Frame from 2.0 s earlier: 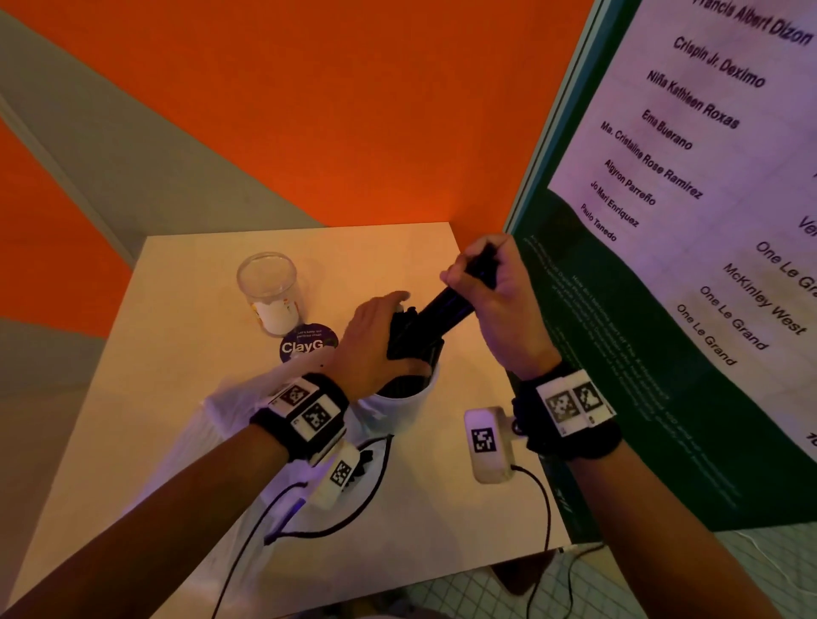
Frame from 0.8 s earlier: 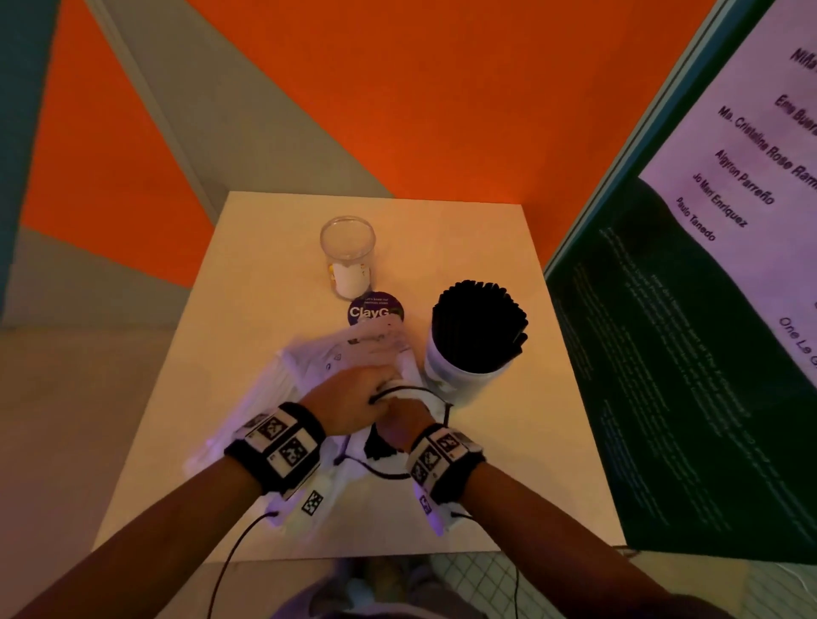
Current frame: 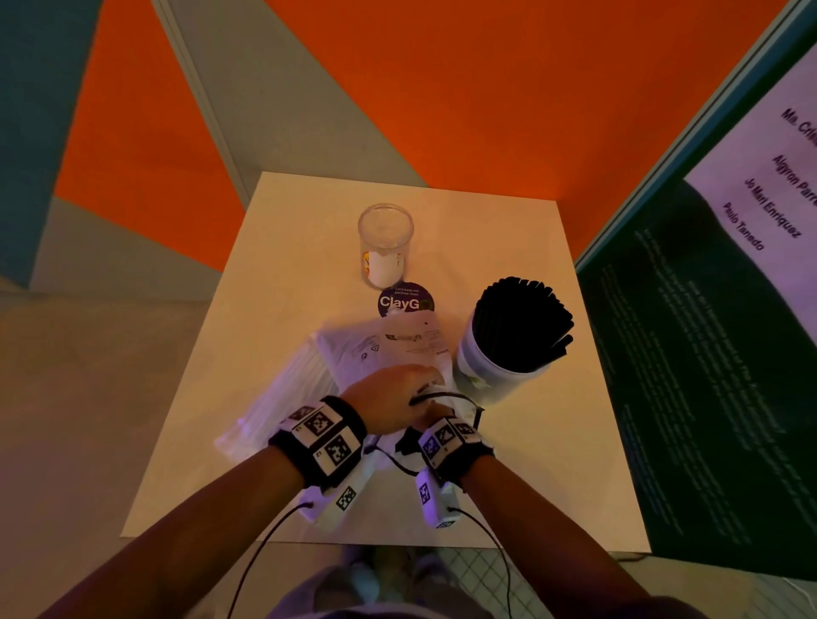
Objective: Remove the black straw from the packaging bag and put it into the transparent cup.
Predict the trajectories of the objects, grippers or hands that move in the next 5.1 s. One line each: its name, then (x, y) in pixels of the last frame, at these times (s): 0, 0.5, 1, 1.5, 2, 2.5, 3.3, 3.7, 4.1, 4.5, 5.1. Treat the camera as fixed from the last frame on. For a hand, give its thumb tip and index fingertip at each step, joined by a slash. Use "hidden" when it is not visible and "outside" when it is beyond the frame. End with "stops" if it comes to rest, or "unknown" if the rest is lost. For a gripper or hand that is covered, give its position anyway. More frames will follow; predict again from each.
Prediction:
bundle of black straws: hidden (492, 438) (556, 433) (509, 391) (632, 295) hidden hidden hidden hidden hidden hidden
bundle of black straws: hidden hidden hidden hidden hidden hidden hidden hidden hidden (441, 419) (565, 432)
black-rimmed plastic packaging bag: (393, 380) (426, 389) (446, 397) (446, 397) (446, 397) (446, 397) (420, 381) (398, 379) (394, 377) (409, 383) (431, 393)
left hand: (432, 400)/(439, 391) (456, 409)/(460, 394) (548, 436)/(554, 421) (501, 395)/(504, 385) (571, 357)/(552, 277) (496, 426)/(481, 357) (438, 397)/(440, 394) (435, 398)/(444, 387) (433, 397)/(440, 387) (448, 402)/(448, 395) (564, 451)/(573, 410)
right hand: (456, 423)/(458, 423) (514, 464)/(526, 465) (580, 460)/(578, 456) (618, 329)/(547, 347) (638, 275)/(671, 256) (530, 341)/(533, 308) (414, 424)/(417, 435) (400, 420)/(391, 411) unknown

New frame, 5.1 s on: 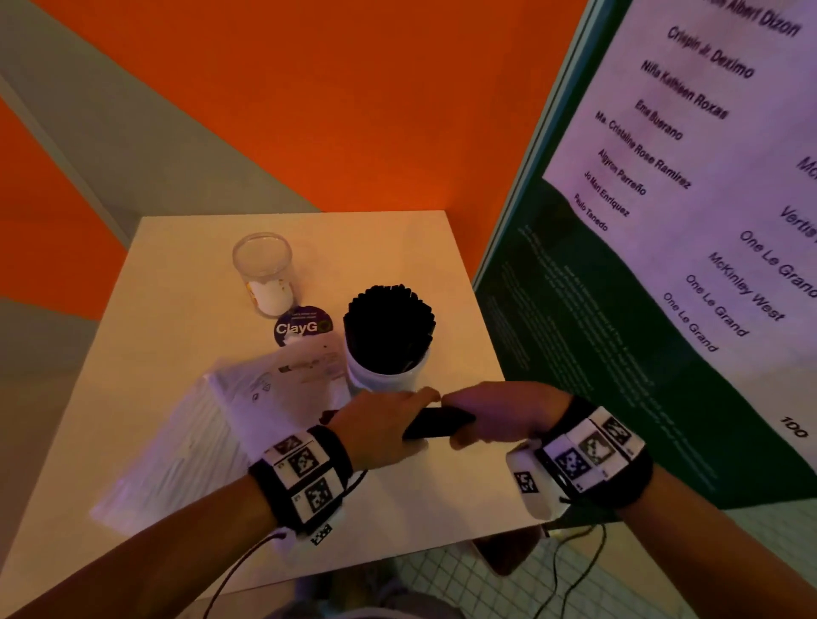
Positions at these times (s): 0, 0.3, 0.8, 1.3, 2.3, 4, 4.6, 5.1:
bundle of black straws: (428, 422) (389, 397) (404, 327) (433, 298) hidden hidden hidden hidden
black-rimmed plastic packaging bag: (294, 406) (294, 406) (294, 406) (294, 406) (294, 406) (266, 409) (275, 411) (292, 417)
left hand: (430, 441)/(437, 401) (366, 406)/(374, 401) (414, 362)/(407, 344) (382, 380)/(344, 295) (386, 347)/(363, 271) (300, 425)/(309, 413) (314, 419)/(321, 409) (397, 481)/(401, 396)
right hand: (449, 442)/(445, 433) (474, 316)/(432, 344) (403, 329)/(413, 302) (437, 280)/(460, 227) (390, 347)/(405, 293) (301, 452)/(308, 444) (295, 457)/(304, 459) (469, 463)/(466, 463)

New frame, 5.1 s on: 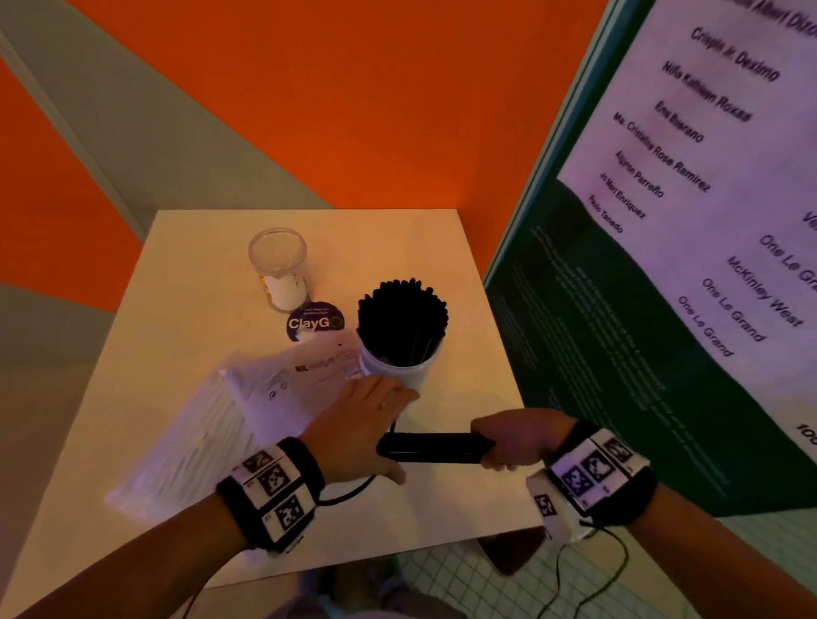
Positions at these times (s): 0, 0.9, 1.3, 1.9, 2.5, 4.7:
bundle of black straws: (437, 447) (425, 354) (450, 300) hidden hidden hidden
black-rimmed plastic packaging bag: (306, 402) (306, 402) (306, 402) (306, 402) (306, 402) (277, 403)
left hand: (411, 476)/(415, 393) (417, 390)/(418, 385) (407, 378)/(389, 317) (376, 386)/(347, 320) (396, 367)/(387, 283) (318, 419)/(332, 403)
right hand: (483, 461)/(480, 460) (431, 344)/(441, 311) (455, 267)/(478, 238) (401, 357)/(401, 314) (399, 367)/(423, 291) (311, 451)/(321, 411)

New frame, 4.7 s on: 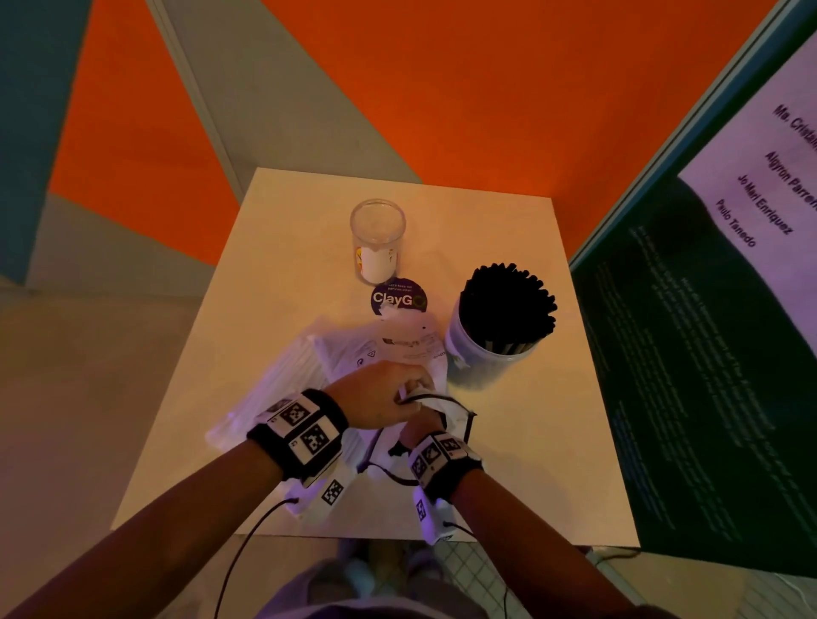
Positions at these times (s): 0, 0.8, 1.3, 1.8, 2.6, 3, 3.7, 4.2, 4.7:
bundle of black straws: hidden (546, 423) (508, 377) (526, 327) hidden hidden hidden hidden hidden
black-rimmed plastic packaging bag: (388, 380) (419, 388) (419, 388) (419, 388) (419, 388) (419, 388) (419, 388) (419, 388) (403, 385)
left hand: (420, 402)/(433, 388) (534, 452)/(535, 385) (486, 379)/(488, 374) (524, 366)/(518, 350) (489, 359)/(461, 287) (487, 358)/(458, 266) (482, 352)/(478, 265) (485, 338)/(464, 255) (432, 433)/(442, 388)
right hand: (393, 427)/(403, 390) (598, 439)/(588, 429) (588, 315)/(532, 342) (521, 322)/(540, 302) (517, 309)/(512, 290) (524, 342)/(572, 279) (507, 355)/(532, 284) (511, 350)/(540, 289) (458, 477)/(459, 481)

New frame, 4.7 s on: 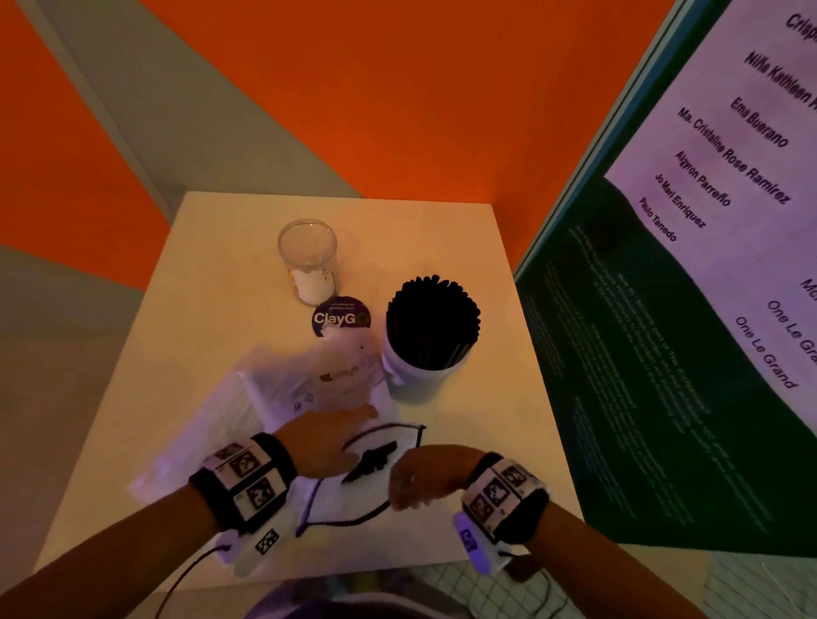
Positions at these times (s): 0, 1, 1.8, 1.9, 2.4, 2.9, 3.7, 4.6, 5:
bundle of black straws: hidden hidden (481, 420) (463, 409) (465, 333) hidden hidden hidden hidden
black-rimmed plastic packaging bag: (329, 415) (308, 403) (359, 417) (359, 417) (359, 417) (359, 417) (315, 415) (307, 413) (331, 416)
left hand: (367, 460)/(379, 410) (357, 421)/(368, 398) (470, 425)/(471, 409) (445, 410)/(448, 409) (465, 360)/(471, 340) (428, 385)/(400, 320) (366, 422)/(374, 387) (360, 429)/(374, 398) (370, 434)/(386, 406)
right hand: (398, 502)/(401, 505) (344, 460)/(353, 441) (505, 434)/(503, 425) (489, 393)/(493, 394) (464, 328)/(477, 303) (454, 319)/(446, 292) (346, 448)/(350, 440) unknown

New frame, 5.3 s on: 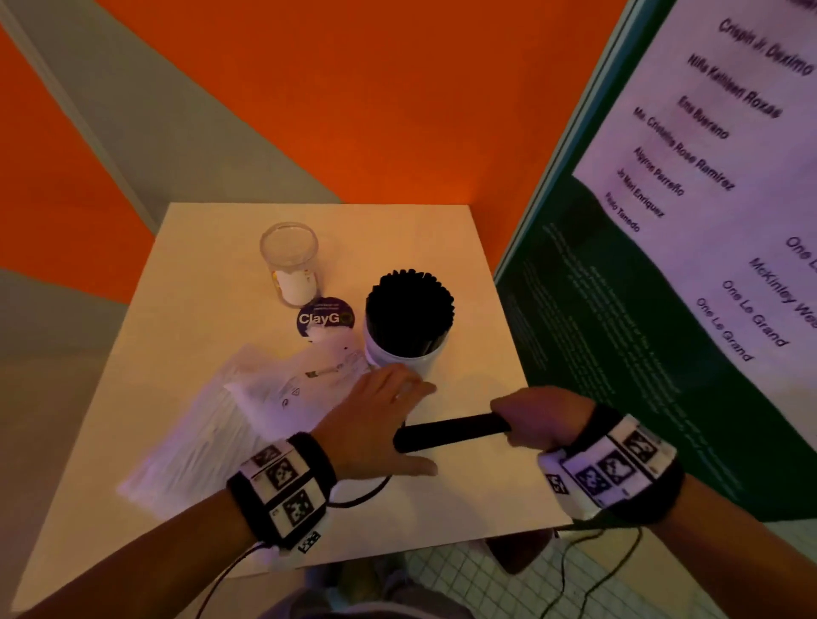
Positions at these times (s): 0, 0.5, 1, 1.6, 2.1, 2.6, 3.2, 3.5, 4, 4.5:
bundle of black straws: (452, 430) (418, 387) (435, 308) hidden hidden hidden hidden hidden hidden hidden
bundle of black straws: hidden hidden hidden hidden hidden hidden (348, 443) (411, 446) (437, 377) (420, 333)
left hand: (435, 465)/(433, 386) (396, 399)/(398, 399) (440, 352)/(430, 313) (393, 368)/(359, 289) (374, 464)/(358, 391) (336, 425)/(336, 422) (336, 429)/(348, 408) (362, 430)/(364, 391) (407, 390)/(409, 389) (410, 362)/(417, 360)
right hand: (506, 429)/(499, 424) (460, 333)/(430, 350) (439, 284)/(454, 264) (399, 329)/(397, 303) (394, 442)/(384, 456) (337, 440)/(347, 440) (348, 449)/(356, 448) (464, 450)/(461, 448) (458, 373)/(465, 365) (418, 317)/(428, 294)

